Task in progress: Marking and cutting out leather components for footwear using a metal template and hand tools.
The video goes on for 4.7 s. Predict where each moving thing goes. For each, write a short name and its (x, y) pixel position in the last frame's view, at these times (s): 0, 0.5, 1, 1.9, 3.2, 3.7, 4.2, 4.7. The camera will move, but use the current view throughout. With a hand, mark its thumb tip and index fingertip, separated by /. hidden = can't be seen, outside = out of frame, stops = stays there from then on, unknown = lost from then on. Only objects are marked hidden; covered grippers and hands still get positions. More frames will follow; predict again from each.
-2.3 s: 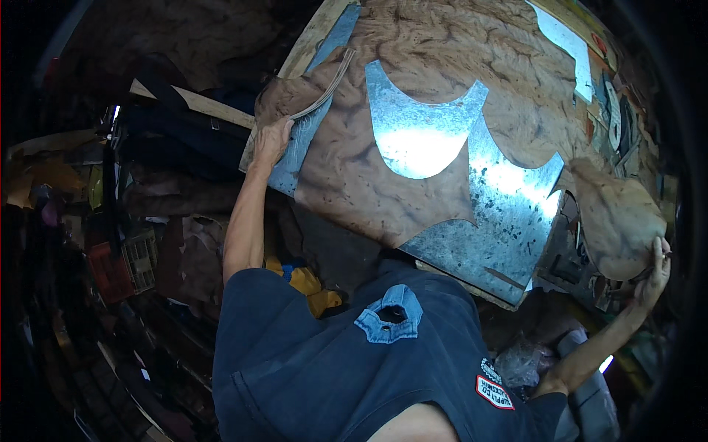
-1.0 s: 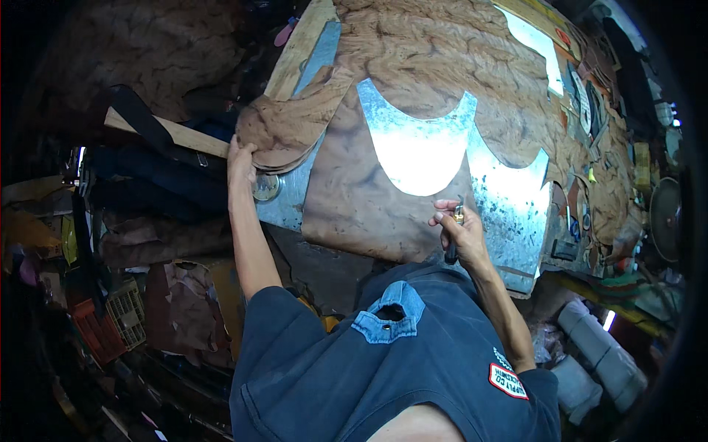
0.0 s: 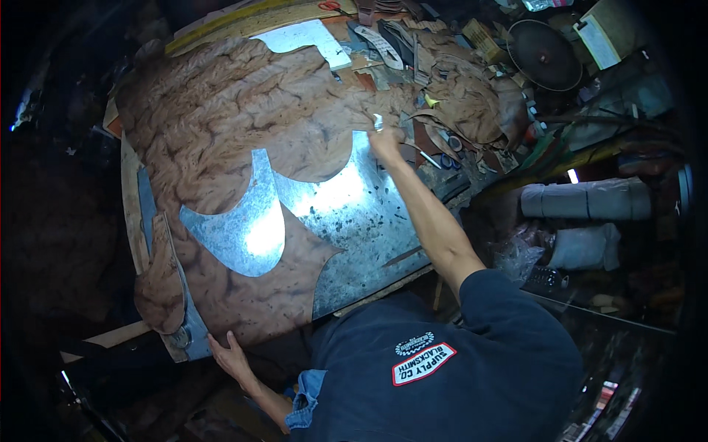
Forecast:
curved metal template: (246, 232) (246, 232) (246, 232) (246, 232) (334, 253) (331, 252) (335, 250) (336, 256)
large brown leather hide: (232, 133) (239, 140) (221, 136) (290, 83) (307, 129) (303, 155) stops
small cutting knife: (378, 130) (421, 125) (356, 92) (405, 16) (322, 227) (344, 223) (401, 247) (408, 271)
left hand: (230, 332)/(209, 333) (220, 341)/(221, 344) (234, 348)/(228, 343) (277, 245)/(278, 240) (303, 279)/(301, 293) (283, 237)/(259, 208) unknown
right hand: (371, 135)/(375, 133) (403, 119)/(408, 125) (331, 80)/(335, 82) (387, 18)/(399, 21) (321, 231)/(315, 217) (344, 231)/(341, 213) (384, 249)/(395, 225) (387, 251)/(394, 233)

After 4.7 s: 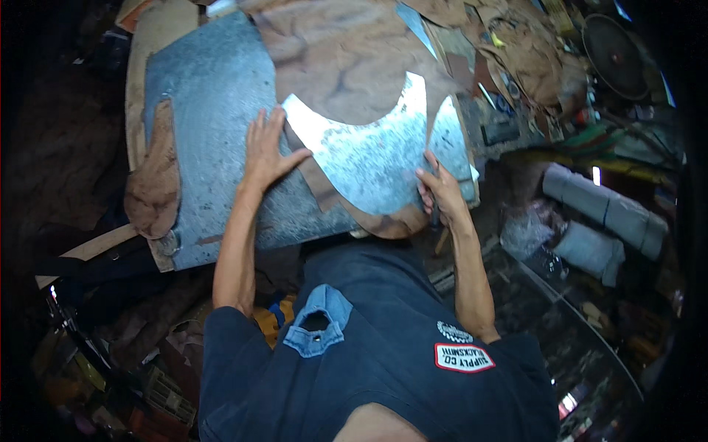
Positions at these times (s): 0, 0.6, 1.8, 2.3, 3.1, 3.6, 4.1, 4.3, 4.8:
small cutting knife: (435, 201) (418, 232) (424, 235) (362, 190) (300, 117) (301, 123) (319, 166) (335, 187) (358, 212)
left hand: (308, 154)/(281, 110) (300, 150)/(273, 109) (312, 154)/(288, 114) (315, 147)/(302, 124) unknown
right hand: (418, 172)/(425, 156) (408, 203)/(413, 183) (418, 202)/(420, 185) (366, 197)/(361, 177) (293, 115)/(291, 106) (301, 125)/(300, 116) (324, 170)/(323, 160) (339, 191)/(336, 180) (362, 217)/(357, 206)

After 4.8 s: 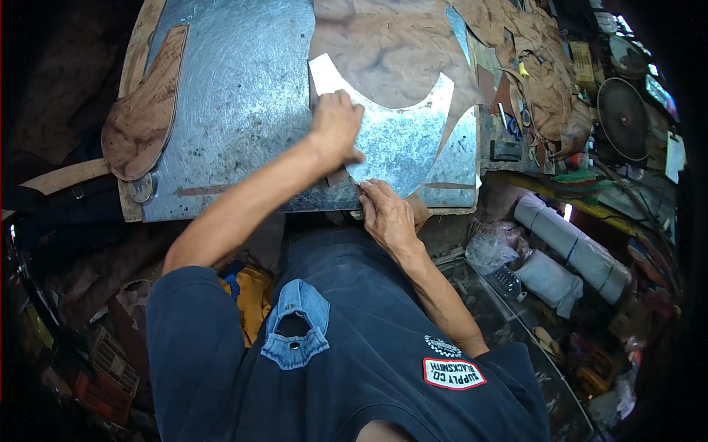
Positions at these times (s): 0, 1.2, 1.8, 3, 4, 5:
small cutting knife: (364, 192) (402, 204) (413, 191) (456, 202) (514, 234) (321, 55)
curved leather trimming: hidden (391, 208) (391, 208) (405, 209) (503, 230) hidden
left hand: (354, 158)/(350, 107) (358, 174)/(351, 113) (358, 174)/(352, 114) (359, 171)/(351, 111) (336, 143)/(342, 107) (345, 132)/(327, 79)
right hand: (367, 198)/(364, 185) (407, 211)/(399, 200) (433, 197)/(417, 190) (440, 204)/(447, 202) (509, 231)/(512, 230) (329, 53)/(322, 51)

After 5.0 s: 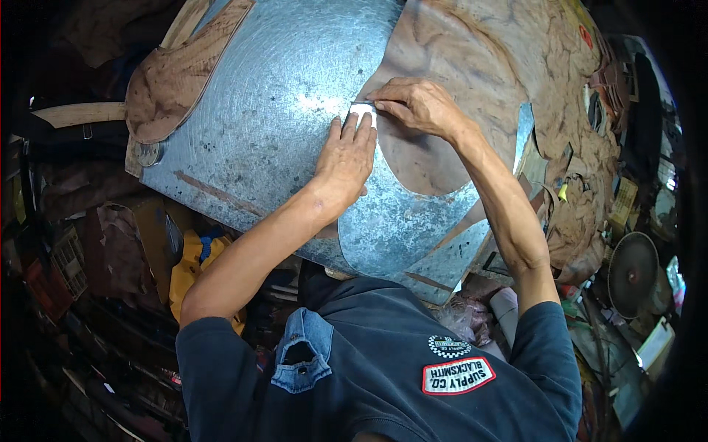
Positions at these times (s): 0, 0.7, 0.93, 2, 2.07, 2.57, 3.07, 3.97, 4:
small cutting knife: (374, 102) (377, 107) (386, 105) (390, 127) stops
right hand: (383, 104)/(377, 97) (385, 107)/(378, 100) (394, 107)/(387, 99) (389, 134)/(394, 118) stops

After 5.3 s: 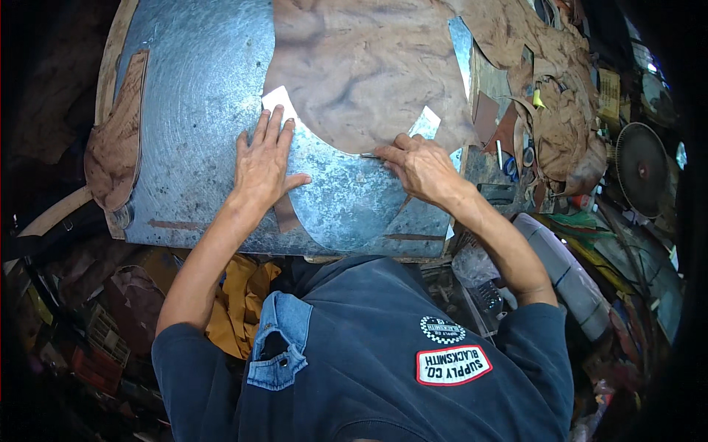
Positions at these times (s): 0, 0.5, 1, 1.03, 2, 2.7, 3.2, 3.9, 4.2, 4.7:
small cutting knife: (378, 156) (421, 130) (431, 105) (432, 105) (441, 121) (439, 123) (449, 132) (423, 169) (392, 228) (382, 249)
right hand: (394, 165)/(383, 151) (433, 127)/(415, 126) (441, 106)/(428, 103) (441, 105)/(428, 103) (444, 128)/(441, 114) (444, 129)/(439, 117) (453, 140)/(451, 128) (421, 169)/(423, 166) (392, 226)/(398, 220) (383, 243)/(386, 236)

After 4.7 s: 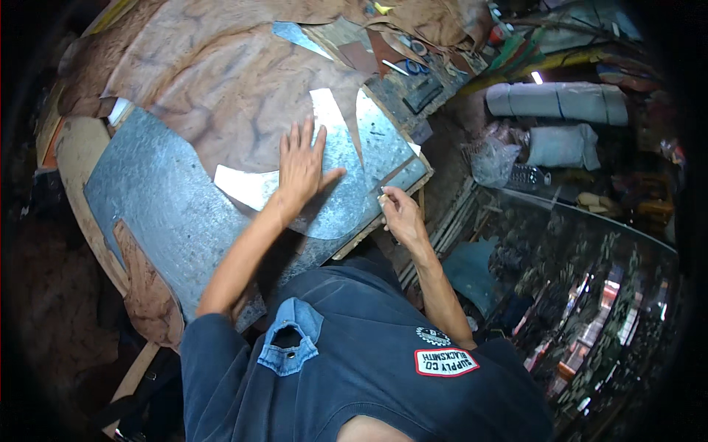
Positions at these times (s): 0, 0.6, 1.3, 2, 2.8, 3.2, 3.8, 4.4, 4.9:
curved metal template: (323, 196) (314, 190) (354, 166) (355, 149) (390, 178) (377, 183) (253, 123) (276, 199) (276, 199)
large brown leather hide: (216, 72) (216, 72) (216, 72) (216, 72) (216, 72) (216, 72) (216, 72) (191, 33) (210, 65)
small cutting knife: (384, 206) (379, 189) (416, 176) (418, 179) (426, 219) (426, 223) (375, 106) (368, 86) (394, 98)
single cut leather shoe piece: hidden hidden (299, 205) (301, 178) (120, 245) (55, 183) (109, 200) stops
left hand: (338, 172)/(316, 129) (317, 235)/(280, 203) (345, 214)/(356, 217) (336, 205)/(327, 194) (88, 259)/(81, 246) (50, 220)/(41, 211) (224, 158)/(200, 150) (218, 154)/(220, 153) (242, 216)/(250, 211)
right hand: (379, 200)/(379, 195) (359, 182)/(362, 184) (399, 155)/(400, 153) (407, 157)/(405, 154) (430, 199)/(433, 194) (427, 200)/(428, 196) (363, 90)/(364, 81) (352, 73)/(356, 72) (386, 107)/(393, 108)

